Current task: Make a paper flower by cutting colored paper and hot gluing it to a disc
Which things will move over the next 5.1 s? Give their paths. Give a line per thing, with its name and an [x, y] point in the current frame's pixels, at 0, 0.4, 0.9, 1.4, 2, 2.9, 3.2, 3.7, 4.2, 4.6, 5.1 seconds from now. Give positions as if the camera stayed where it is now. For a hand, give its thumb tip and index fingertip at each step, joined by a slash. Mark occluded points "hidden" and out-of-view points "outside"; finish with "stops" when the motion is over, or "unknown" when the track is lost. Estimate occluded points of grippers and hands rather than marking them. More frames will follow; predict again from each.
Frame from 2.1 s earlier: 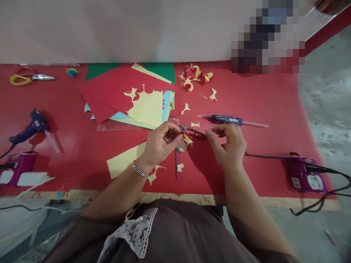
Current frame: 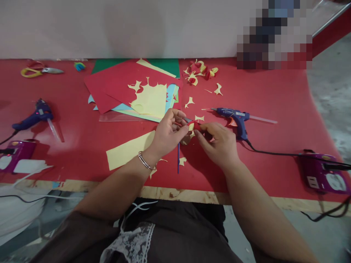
small red and yellow paper flower: [193, 126] [194, 126] [195, 128] [175, 120] [172, 126] [170, 124] [170, 124] [170, 124] [170, 124] hidden hidden
small thread snips: [192, 122] [192, 122] [192, 122] [192, 122] [194, 124] [197, 122] [197, 121] [197, 121] [197, 122] [201, 124] [198, 127]
wide yellow paper strip: [131, 150] [131, 150] [131, 150] [131, 150] [131, 150] [131, 150] [131, 150] [134, 157] [124, 144] [173, 155] [164, 145]
larger cardboard disc: hidden hidden hidden [166, 132] [166, 132] [166, 132] [166, 132] [159, 141] [157, 135] hidden hidden
left hand: [188, 128]/[183, 119] [191, 129]/[186, 115] [194, 131]/[190, 130] [173, 121]/[172, 121] [167, 127]/[166, 128] [150, 117]/[156, 111] [147, 135]/[145, 131] [143, 143]/[141, 138] [133, 130]/[129, 127] [189, 142]/[182, 138] [183, 132]/[177, 128]
right hand: [196, 132]/[199, 136] [195, 132]/[197, 136] [195, 135]/[193, 133] [202, 127]/[204, 134] [203, 132]/[206, 133] [192, 137]/[197, 141] [193, 135]/[198, 139] [200, 131]/[204, 133] [204, 131]/[206, 131] [205, 134]/[208, 133] [203, 133]/[208, 136]

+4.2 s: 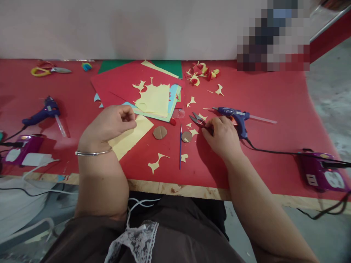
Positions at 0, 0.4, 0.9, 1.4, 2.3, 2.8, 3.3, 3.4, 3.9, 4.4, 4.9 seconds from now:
small thread snips: [199, 121] [203, 122] [199, 124] [202, 122] [194, 125] [194, 125] [194, 124] [194, 125] stops
wide yellow paper strip: [131, 136] [177, 145] [170, 139] [167, 141] [168, 138] [168, 139] [169, 139] [169, 139] [169, 140] [169, 141] [169, 144]
left hand: [137, 126]/[133, 124] [191, 138]/[184, 134] [186, 129]/[180, 125] [190, 130]/[180, 133] [189, 126]/[184, 130] [189, 126]/[185, 130] [190, 125]/[184, 130] [190, 126]/[184, 130] [189, 126]/[185, 130] [190, 126]/[186, 131] [190, 127]/[189, 131]
right hand: [205, 129]/[207, 130] [207, 132]/[209, 132] [205, 131]/[209, 133] [201, 126]/[205, 124] [197, 131]/[196, 134] stops

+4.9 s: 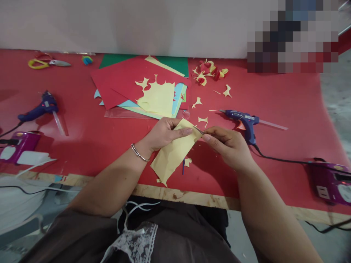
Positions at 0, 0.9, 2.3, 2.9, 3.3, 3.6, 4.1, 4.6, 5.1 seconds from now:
wide yellow paper strip: [175, 150] [175, 152] [176, 155] [177, 155] [174, 160] [173, 160] [171, 161] stops
left hand: [197, 131]/[194, 134] [199, 134]/[195, 136] [202, 137]/[197, 140] [199, 134]/[194, 140] [201, 135]/[196, 141] [200, 136]/[197, 141] [200, 138]/[197, 142] [200, 139]/[196, 144] [201, 139]/[194, 146]

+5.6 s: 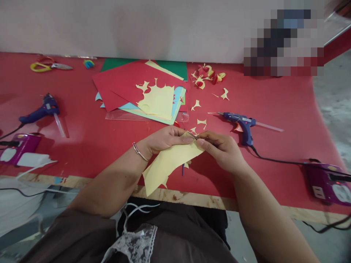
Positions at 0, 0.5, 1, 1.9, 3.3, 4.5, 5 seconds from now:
small thread snips: [195, 137] [195, 137] [195, 137] [202, 136] [201, 139] hidden hidden
wide yellow paper strip: [170, 160] [170, 160] [170, 161] [145, 137] [146, 127] stops
thin yellow paper sliver: hidden hidden hidden [141, 108] [193, 104] [193, 113] [196, 118]
left hand: [199, 142]/[193, 147] [199, 142]/[193, 148] [200, 143]/[194, 148] [147, 114]/[147, 110] [193, 108]/[190, 107] [198, 114]/[193, 119] [200, 119]/[196, 124]
right hand: [196, 140]/[195, 145] [196, 141]/[195, 145] [196, 140]/[196, 146] [198, 138]/[204, 138] [198, 141]/[201, 139] [196, 134]/[193, 128] [196, 135]/[193, 133]

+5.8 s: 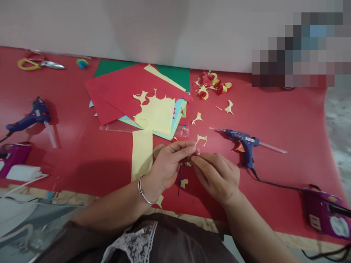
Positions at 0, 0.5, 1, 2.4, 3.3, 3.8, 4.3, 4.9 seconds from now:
thin yellow paper sliver: [196, 144] [193, 145] [195, 146] [201, 152] [203, 155] [202, 155] [189, 136] [184, 134]
thin blue paintbrush: [180, 175] [180, 175] [180, 175] [180, 175] [180, 175] [180, 175] [180, 175] [180, 163]
left hand: [198, 147]/[195, 148] [197, 148]/[192, 145] [200, 149]/[194, 146] [207, 157]/[202, 154] [208, 160]/[201, 165] [205, 157]/[199, 154] [193, 141]/[188, 137] [188, 137]/[183, 134]
right hand: [197, 162]/[191, 159] [194, 161]/[188, 158] [198, 159]/[195, 158] [202, 151]/[203, 151] [204, 150]/[206, 154] [205, 149]/[204, 155] [203, 149]/[202, 153] [188, 170]/[186, 168]

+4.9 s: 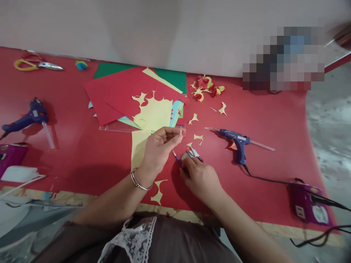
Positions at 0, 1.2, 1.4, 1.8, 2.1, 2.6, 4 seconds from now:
thin yellow paper sliver: [182, 132] [188, 139] [186, 137] [181, 134] [193, 147] [197, 151] [194, 157]
thin blue paintbrush: [178, 160] [198, 169] [198, 170] [199, 174] [213, 148] [220, 144] [218, 147]
left hand: [185, 135]/[180, 133] [190, 141]/[185, 139] [189, 140]/[184, 137] [184, 135]/[179, 135] [196, 148]/[192, 146] [201, 153]/[196, 150] [199, 152]/[199, 152]
right hand: [185, 168]/[183, 166] [189, 157]/[190, 161] [188, 159]/[187, 163] [190, 163]/[191, 166] [214, 146]/[216, 148] [222, 141]/[224, 147] [218, 145]/[218, 150]

